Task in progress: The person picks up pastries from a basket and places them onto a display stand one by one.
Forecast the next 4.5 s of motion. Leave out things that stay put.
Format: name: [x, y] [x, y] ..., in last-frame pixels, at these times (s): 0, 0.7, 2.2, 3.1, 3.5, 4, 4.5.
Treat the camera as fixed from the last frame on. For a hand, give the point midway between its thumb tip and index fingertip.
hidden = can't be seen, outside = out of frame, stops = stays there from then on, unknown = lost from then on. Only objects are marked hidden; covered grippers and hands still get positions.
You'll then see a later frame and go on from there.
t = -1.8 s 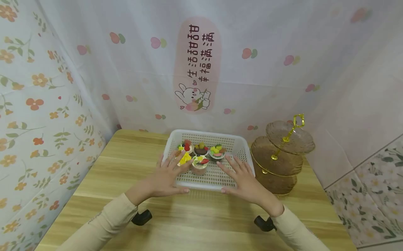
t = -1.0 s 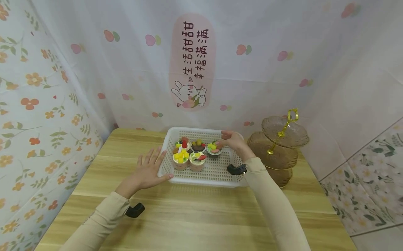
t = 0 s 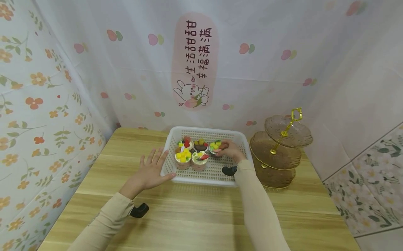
green-frosted fruit cupcake: [216, 149] [217, 146] [242, 129] [289, 131] stops
right hand: [220, 148] [221, 144] [248, 130] [296, 132] stops

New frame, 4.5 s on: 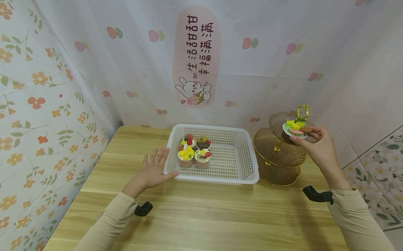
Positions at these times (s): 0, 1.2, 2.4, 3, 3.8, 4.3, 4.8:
chocolate-frosted fruit cupcake: [203, 144] [203, 144] [203, 143] [204, 143] [210, 127] [218, 129] [234, 133]
right hand: [302, 132] [236, 142] [208, 144] [208, 143] [212, 127] [223, 129] [239, 134]

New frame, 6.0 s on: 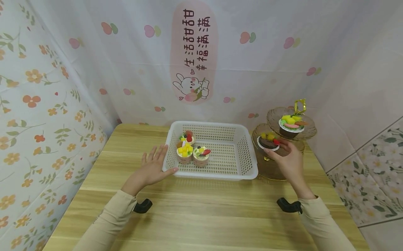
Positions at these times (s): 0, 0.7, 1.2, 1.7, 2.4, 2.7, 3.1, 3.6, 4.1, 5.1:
right hand: [275, 145] [280, 146] [278, 146] [276, 147] [277, 148] [282, 147] [250, 146] [205, 131] [194, 135] [191, 139]

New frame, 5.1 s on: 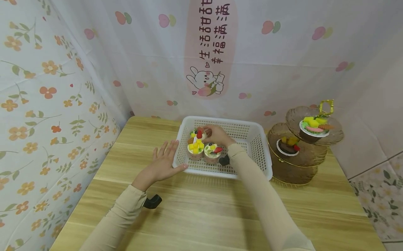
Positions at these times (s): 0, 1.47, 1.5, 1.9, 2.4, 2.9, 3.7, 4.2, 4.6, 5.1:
cream cupcake with strawberries and a round biscuit: [200, 135] [206, 122] [206, 122] [214, 122] [232, 131] [263, 147] [312, 160] [317, 152] [313, 151] [313, 151]
right hand: [203, 135] [211, 124] [211, 123] [218, 121] [238, 131] [269, 148] [321, 162] [327, 154] [322, 152] [320, 153]

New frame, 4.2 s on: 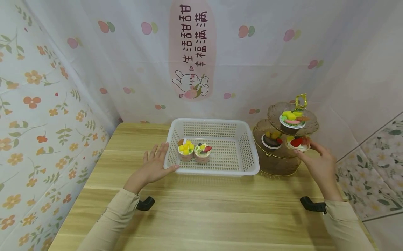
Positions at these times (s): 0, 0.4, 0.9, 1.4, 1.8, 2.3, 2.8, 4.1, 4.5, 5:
cream cupcake with strawberry slice and blueberry: [202, 153] [202, 153] [202, 153] [202, 153] [202, 153] [202, 153] [202, 153] [202, 152] [205, 142] [219, 138]
right hand: [306, 145] [302, 144] [300, 145] [298, 146] [297, 148] [234, 143] [209, 142] [206, 150] [208, 140] [225, 136]

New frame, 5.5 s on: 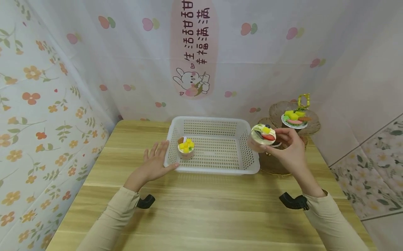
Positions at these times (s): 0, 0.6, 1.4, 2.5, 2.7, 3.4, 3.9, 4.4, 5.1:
cream cupcake with strawberry slice and blueberry: [263, 137] [280, 166] [272, 166] [270, 162] [270, 161] stops
right hand: [272, 139] [289, 171] [280, 170] [278, 164] [277, 162] [278, 160] [278, 163] [275, 166] [275, 166]

